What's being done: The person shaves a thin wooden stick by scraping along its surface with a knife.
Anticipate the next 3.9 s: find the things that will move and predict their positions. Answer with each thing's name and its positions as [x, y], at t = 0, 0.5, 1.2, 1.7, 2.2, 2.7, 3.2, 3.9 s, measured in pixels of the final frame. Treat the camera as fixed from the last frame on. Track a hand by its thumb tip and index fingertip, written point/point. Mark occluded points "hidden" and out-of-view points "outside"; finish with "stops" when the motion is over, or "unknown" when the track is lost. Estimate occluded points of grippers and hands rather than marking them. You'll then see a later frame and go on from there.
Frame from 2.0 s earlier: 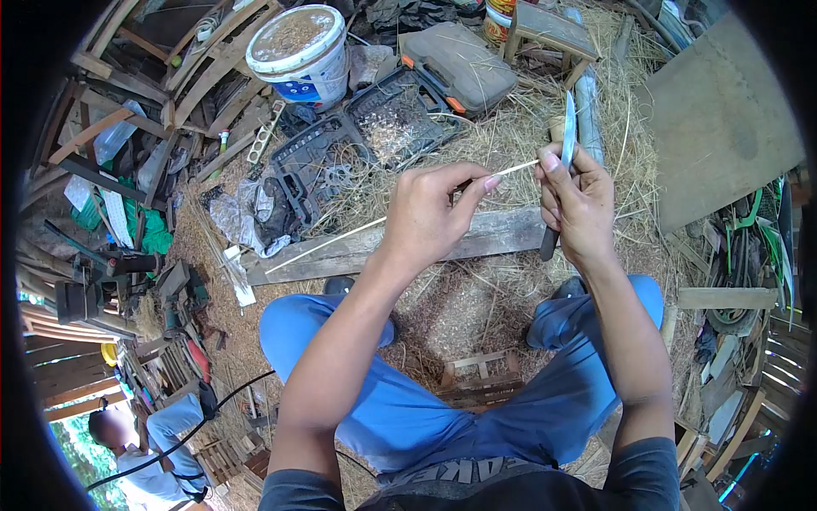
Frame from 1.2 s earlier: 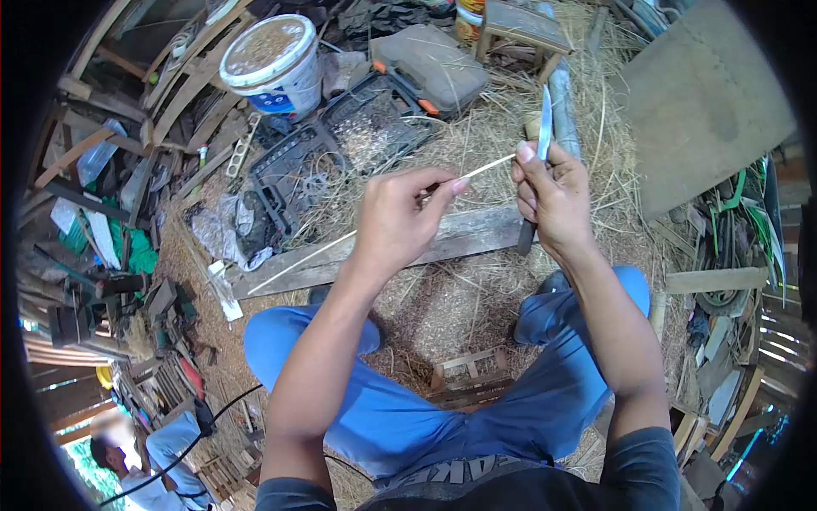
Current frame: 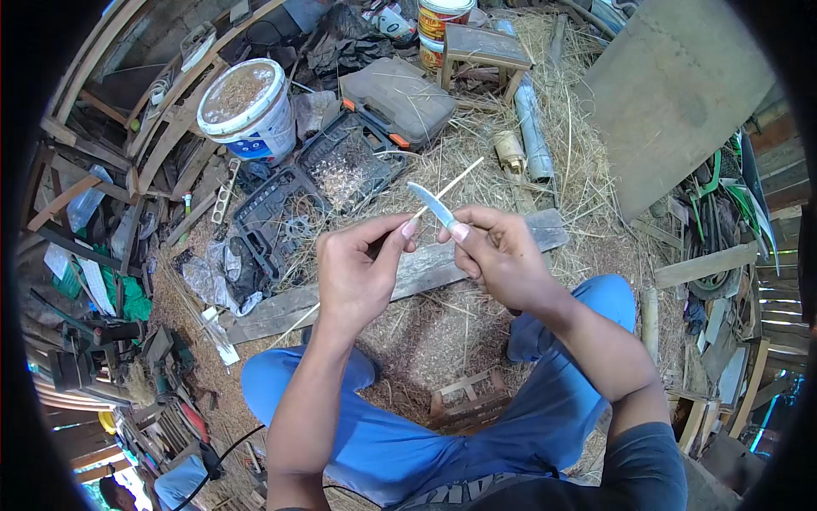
knife with dark handle: [465, 240] [488, 221] [482, 221] [460, 249] [475, 235] [477, 231] [468, 235] [525, 185]
left hand: [407, 225]/[411, 216] [401, 230]/[403, 221] [400, 225]/[404, 213] [403, 225]/[409, 212] [403, 226]/[408, 212] [409, 222]/[412, 210] [409, 225]/[412, 215] [417, 213]/[421, 202]
right hand: [454, 225]/[438, 237] [483, 206]/[464, 209] [470, 211]/[456, 220] [446, 243]/[433, 254] [464, 227]/[451, 239] [467, 221]/[452, 233] [457, 231]/[444, 241] [522, 152]/[496, 156]

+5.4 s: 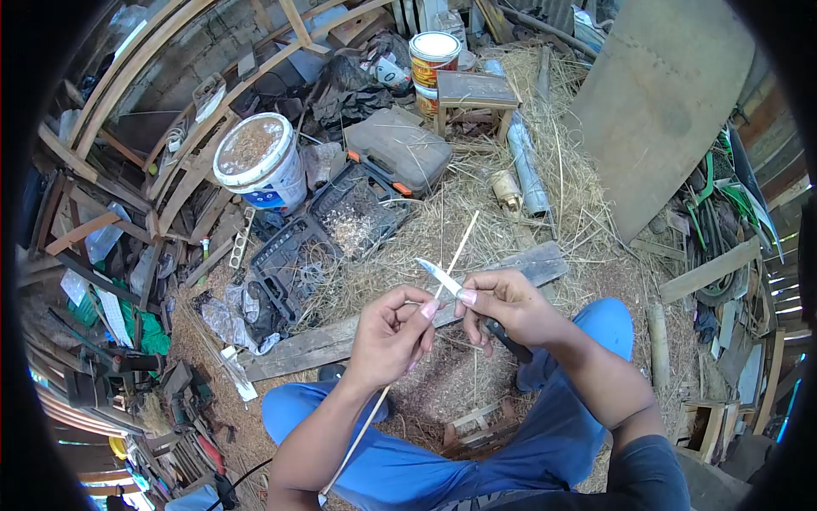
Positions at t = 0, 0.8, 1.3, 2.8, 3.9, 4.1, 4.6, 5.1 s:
thin wooden stick: [405, 355] [405, 365] [409, 364] [412, 349] [409, 338] [411, 339] stops
knife with dark handle: [472, 304] [480, 304] [478, 314] [523, 236] [489, 279] [461, 312] [483, 287] [488, 282]
left hand: [433, 298]/[441, 303] [428, 317]/[436, 319] [433, 319]/[440, 321] [431, 314]/[439, 317] [425, 302]/[437, 309] [430, 306]/[440, 308] [430, 312]/[443, 318] [427, 310]/[440, 320]
right hand: [464, 290]/[454, 309] [464, 291]/[464, 316] [465, 301]/[467, 325] [511, 212]/[506, 236] [479, 268]/[480, 290] [449, 301]/[459, 325] [463, 283]/[471, 305] [478, 272]/[479, 292]

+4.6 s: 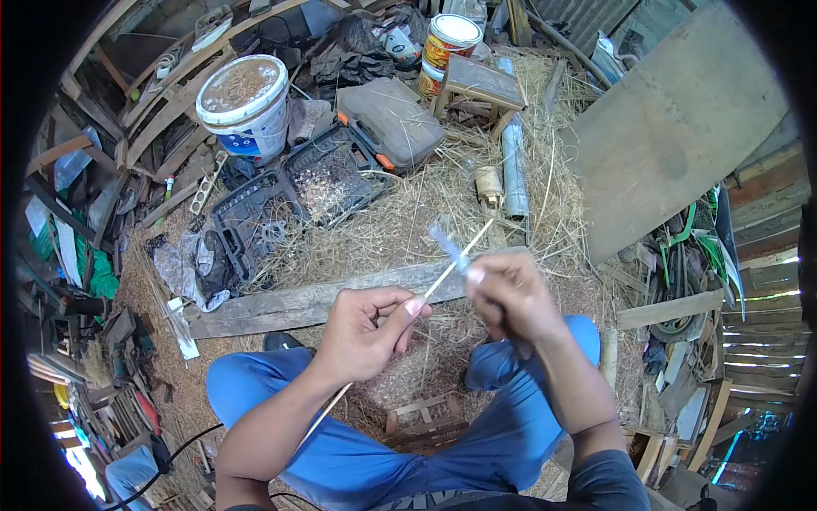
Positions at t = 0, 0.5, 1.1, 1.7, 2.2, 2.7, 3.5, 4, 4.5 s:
thin wooden stick: [392, 335] [391, 334] [388, 338] [385, 340] [384, 338] [384, 337] [382, 336] [381, 325] [379, 324]
knife with dark handle: [481, 284] [486, 279] [459, 307] [462, 303] [456, 309] [458, 311] [476, 286] [519, 250] [457, 277]
left hand: [419, 301]/[430, 309] [417, 298]/[427, 311] [415, 300]/[425, 315] [415, 302]/[425, 316] [413, 296]/[424, 311] [413, 295]/[423, 310] [410, 296]/[419, 313] [399, 278]/[414, 299] [403, 276]/[421, 293]
right hand: [462, 276]/[464, 301] [478, 267]/[474, 288] [448, 294]/[447, 318] [445, 293]/[451, 324] [451, 292]/[454, 319] [448, 302]/[452, 328] [468, 272]/[468, 298] [520, 225]/[500, 236] [446, 276]/[448, 266]

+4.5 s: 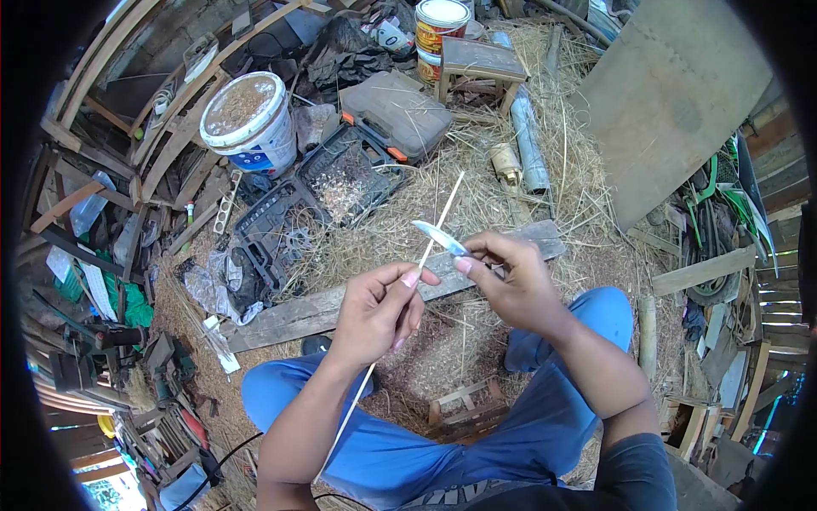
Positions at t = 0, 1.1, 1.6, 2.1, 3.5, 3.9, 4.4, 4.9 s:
thin wooden stick: [394, 318] [396, 319] [392, 324] [393, 331] stops
knife with dark handle: [471, 261] [462, 254] [462, 254] [490, 217] [485, 222] [504, 204] [472, 234] [448, 276]
left hand: [413, 267]/[435, 281] [425, 263]/[436, 248] [422, 265]/[431, 249] [421, 275]/[432, 263] [423, 269]/[425, 261] [417, 269]/[422, 264] [413, 272]/[418, 267] [416, 275]/[423, 271]
right hand: [459, 261]/[461, 251] [464, 261]/[453, 250] [460, 252]/[451, 246] [480, 220]/[477, 207] [474, 225]/[466, 216] [498, 204]/[491, 193] [465, 245]/[459, 237] [448, 268]/[441, 266]

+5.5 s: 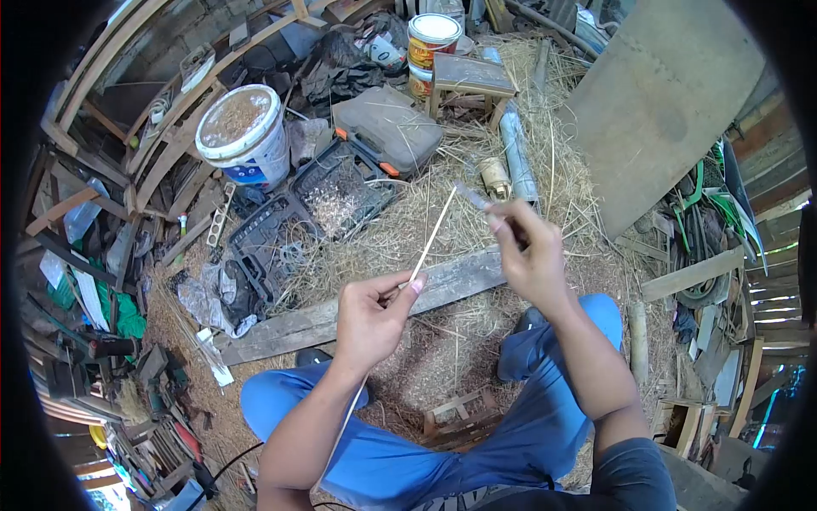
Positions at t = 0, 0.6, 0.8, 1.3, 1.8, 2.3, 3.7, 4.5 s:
knife with dark handle: [502, 218] [450, 261] [454, 254] [453, 252] [447, 264] [487, 218] [485, 217] [453, 270]
left hand: [419, 281]/[422, 274] [413, 268]/[409, 259] [413, 262]/[411, 254] [414, 260]/[410, 251] [409, 272]/[408, 266] [406, 276]/[405, 271] [416, 283]/[423, 286] [411, 281]/[414, 280]
right hand: [497, 217]/[493, 207] [451, 264]/[447, 256] [453, 258]/[449, 250] [455, 258]/[448, 247] [451, 259]/[443, 253] [483, 220]/[480, 213] [484, 219]/[481, 214] [453, 266]/[448, 260]

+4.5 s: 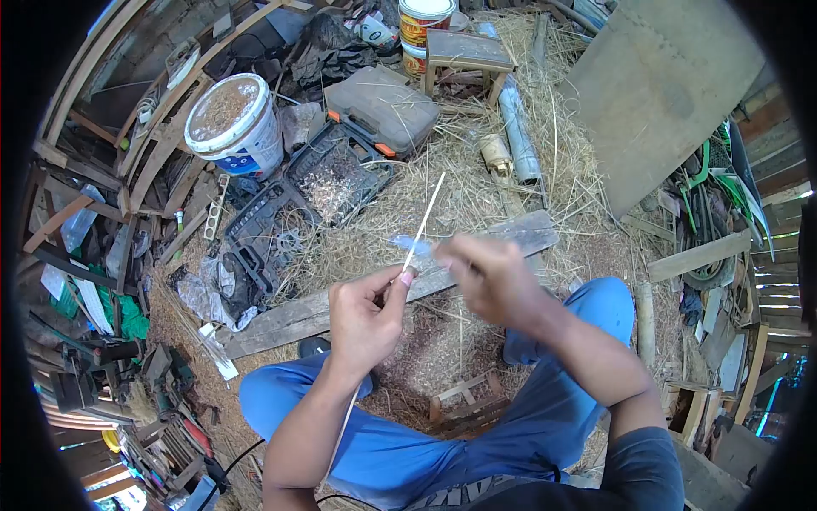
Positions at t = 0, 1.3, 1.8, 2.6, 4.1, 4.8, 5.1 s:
knife with dark handle: [451, 259] [455, 237] [485, 198] [449, 248] [456, 248] [484, 211] [477, 214]
left hand: [406, 271]/[410, 270] [401, 261]/[408, 265] [408, 264]/[413, 268] [407, 260]/[407, 251] [409, 269]/[404, 261] stops
right hand: [451, 255]/[445, 248] [455, 240]/[449, 230] [481, 199]/[478, 195] [450, 248]/[444, 240] [460, 249]/[452, 241] [478, 208]/[475, 201] [472, 213]/[469, 202]

